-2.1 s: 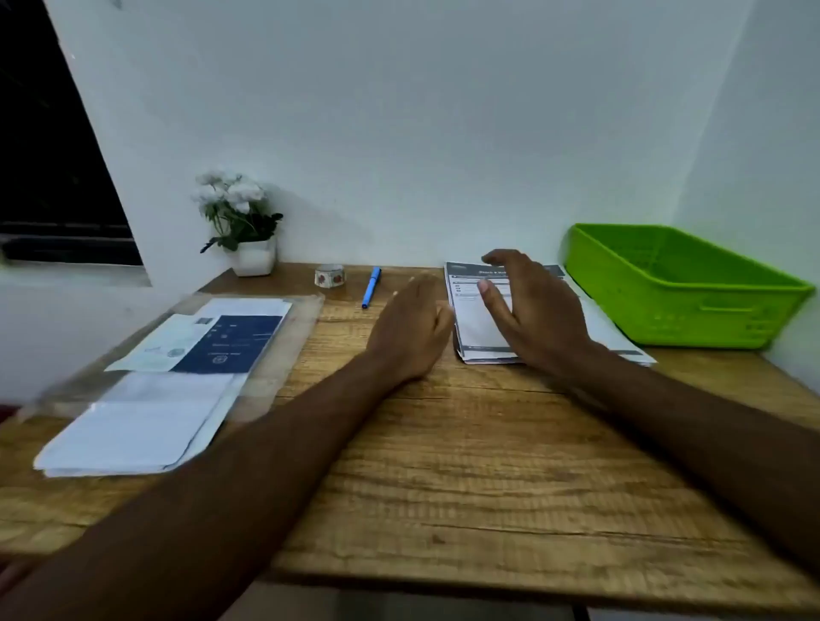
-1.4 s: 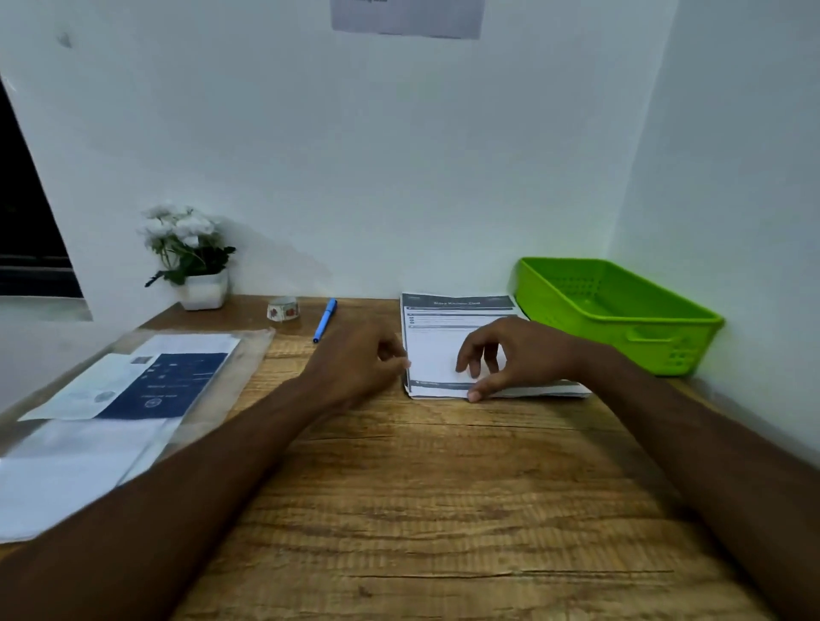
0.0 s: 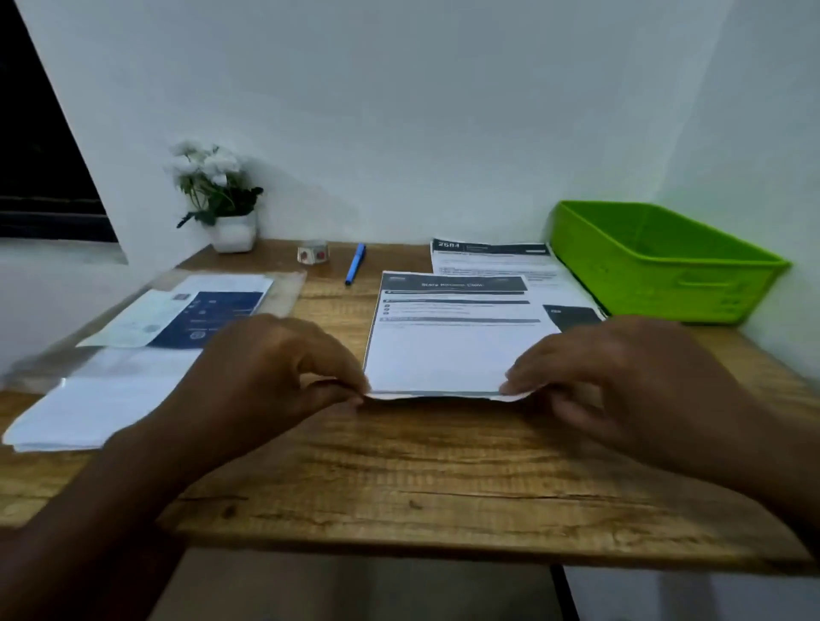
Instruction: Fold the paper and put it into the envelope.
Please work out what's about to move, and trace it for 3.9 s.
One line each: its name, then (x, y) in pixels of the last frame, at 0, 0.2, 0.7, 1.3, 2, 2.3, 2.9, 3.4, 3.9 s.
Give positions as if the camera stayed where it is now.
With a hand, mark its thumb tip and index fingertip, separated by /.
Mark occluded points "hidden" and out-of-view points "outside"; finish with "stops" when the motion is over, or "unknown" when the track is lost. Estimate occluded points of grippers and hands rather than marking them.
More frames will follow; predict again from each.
printed paper sheet: (455, 333) (458, 348) (465, 391) (465, 385) (452, 379) (456, 397) (458, 410) (460, 409) (447, 374)

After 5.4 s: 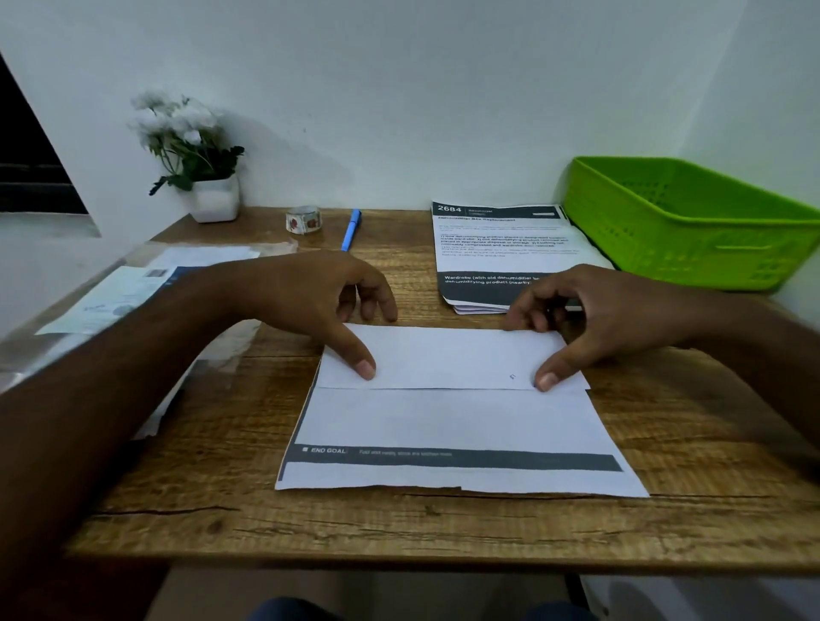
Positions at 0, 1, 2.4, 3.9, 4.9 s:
printed paper sheet: (455, 401) (455, 325) (466, 361) (464, 354) (464, 354)
long white envelope: (54, 355) (54, 355) (54, 355) (50, 397) (8, 321)
left hand: (380, 365)/(403, 319) (379, 307)/(380, 284) (389, 372)/(397, 343) outside/(31, 431) outside
right hand: (538, 389)/(507, 334) (529, 319)/(534, 293) (563, 376)/(547, 360) (87, 432)/(95, 414) (112, 257)/(82, 271)

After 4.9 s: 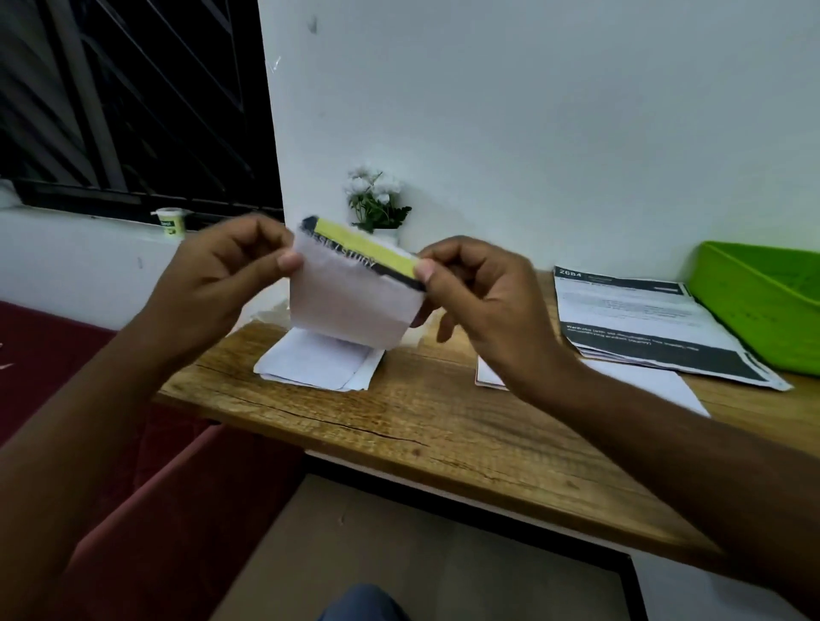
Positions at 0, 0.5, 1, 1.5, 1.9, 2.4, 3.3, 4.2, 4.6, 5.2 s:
printed paper sheet: (628, 382) (628, 382) (628, 382) (628, 382) (628, 382) (601, 367) (661, 296) (686, 332) (654, 298) (652, 274)
long white envelope: (352, 294) (440, 261) (497, 282) (494, 285) (502, 282) (451, 259) (443, 252) (493, 286) (475, 277) (483, 281)
left hand: (305, 258)/(303, 261) (524, 169)/(523, 169) (589, 302)/(572, 247) (560, 335)/(571, 245) (558, 336)/(576, 241) (479, 307)/(518, 227) (479, 304)/(506, 219) (529, 344)/(571, 261) (523, 324)/(546, 246) (532, 328)/(553, 237)
right hand: (420, 268)/(412, 272) (555, 241)/(550, 210) (598, 300)/(593, 284) (598, 301)/(596, 291) (600, 304)/(598, 300) (593, 399)/(575, 356) (644, 306)/(638, 286) (626, 324)/(628, 280) (675, 266)/(679, 261) (634, 302)/(650, 299)

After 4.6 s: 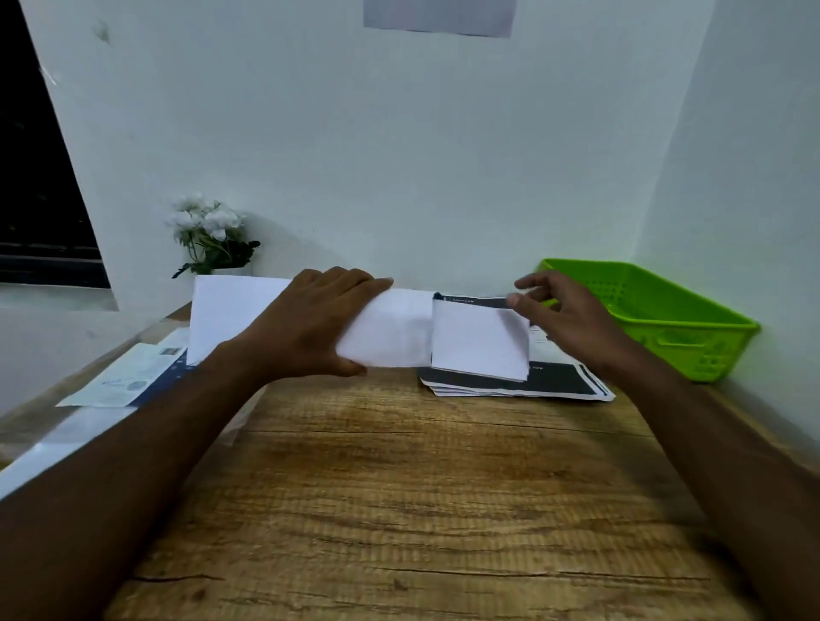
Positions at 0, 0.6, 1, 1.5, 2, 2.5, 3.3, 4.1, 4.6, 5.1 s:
printed paper sheet: (477, 339) (464, 319) hidden hidden hidden hidden hidden hidden hidden hidden
long white envelope: (311, 324) (322, 328) (333, 341) (345, 337) (383, 392) (417, 446) (470, 389) (408, 417) (429, 426) (441, 439)
left hand: (369, 372)/(385, 282) (379, 375)/(391, 273) (414, 382)/(419, 279) (438, 312)/(414, 246) (436, 294)/(460, 266) (442, 287)/(434, 290) (393, 278)/(393, 283) (256, 424)/(292, 397) (313, 414)/(317, 397) (327, 393)/(335, 361)
right hand: (506, 295)/(512, 288) (472, 336)/(487, 330) (463, 320)/(460, 326) (471, 307)/(473, 295) (500, 299)/(488, 286) (458, 321)/(448, 321) (465, 372)/(447, 367) (471, 452)/(422, 448) (427, 456)/(398, 415) (391, 469)/(375, 361)

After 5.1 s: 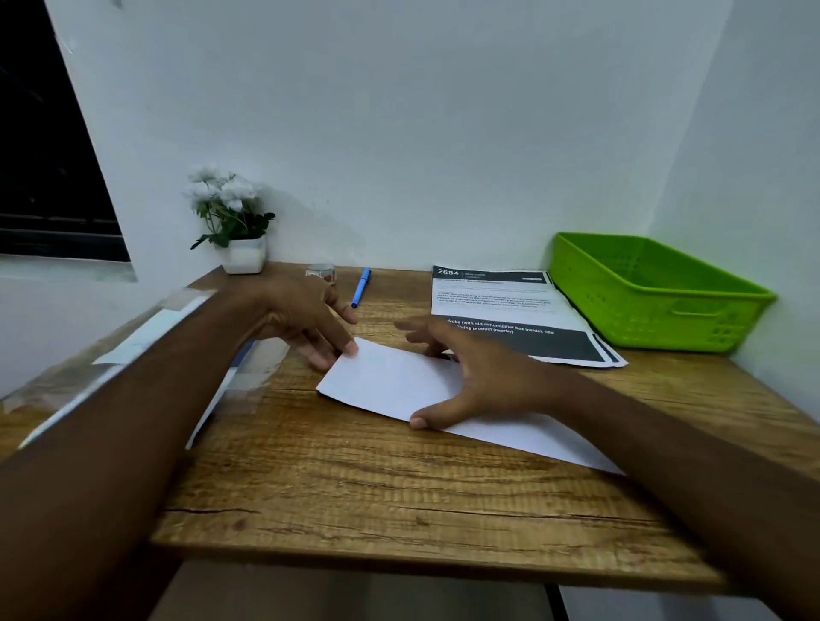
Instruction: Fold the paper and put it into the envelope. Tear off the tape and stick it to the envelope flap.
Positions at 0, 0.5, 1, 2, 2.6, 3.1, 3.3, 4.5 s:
long white envelope: (455, 402) (459, 390) (409, 381) (431, 398) (435, 390) stops
small roll of patterned tape: (322, 273) (322, 273) (322, 273) (322, 273) (322, 275) (335, 272) (367, 274) (445, 288)
left hand: (346, 356)/(353, 327) (350, 341)/(369, 320) (310, 354)/(334, 332) (362, 369)/(367, 351) (321, 290)/(320, 270) (338, 279)/(329, 278) (368, 282)/(361, 280) (454, 310)/(452, 276)
right hand: (410, 424)/(394, 325) (405, 343)/(402, 300) (390, 376)/(394, 358) (425, 387)/(415, 367) (367, 308)/(360, 307) (379, 308)/(373, 304) (388, 297)/(386, 293) (463, 298)/(460, 286)

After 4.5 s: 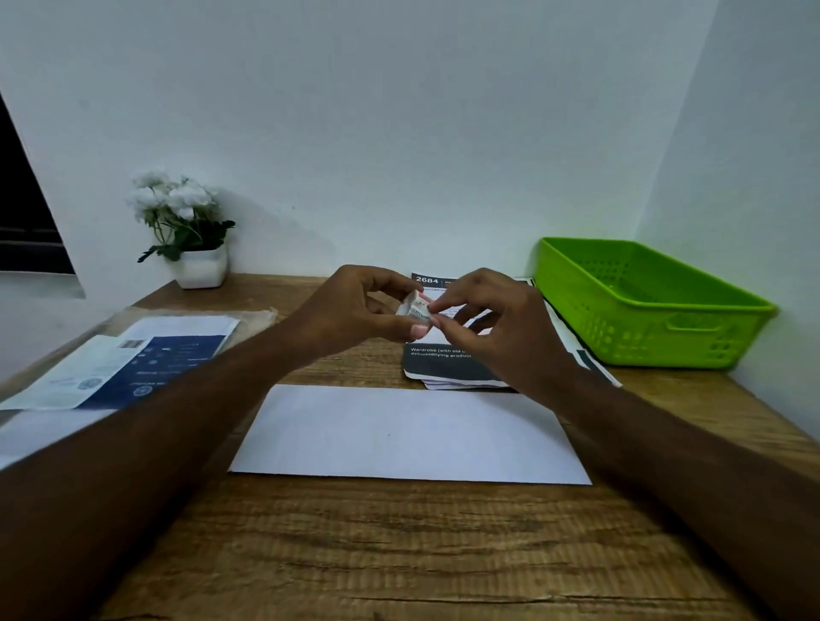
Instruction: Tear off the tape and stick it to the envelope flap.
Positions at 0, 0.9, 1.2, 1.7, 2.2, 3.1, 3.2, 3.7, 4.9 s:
small roll of patterned tape: (415, 309) (418, 319) (414, 319) (415, 327) (418, 337) (409, 311) (413, 312) (421, 299) (422, 288)
left hand: (427, 334)/(425, 292) (412, 348)/(427, 295) (404, 350)/(423, 297) (401, 358)/(423, 309) (411, 365)/(429, 316) (424, 342)/(414, 288) (436, 348)/(424, 294) (423, 296)/(424, 293) (408, 277)/(417, 281)
right hand: (438, 319)/(434, 305) (446, 301)/(447, 305) (450, 295)/(446, 302) (457, 289)/(457, 297) (461, 304)/(449, 300) (437, 312)/(439, 293) (438, 312)/(438, 294) (452, 301)/(439, 284) (451, 301)/(455, 289)

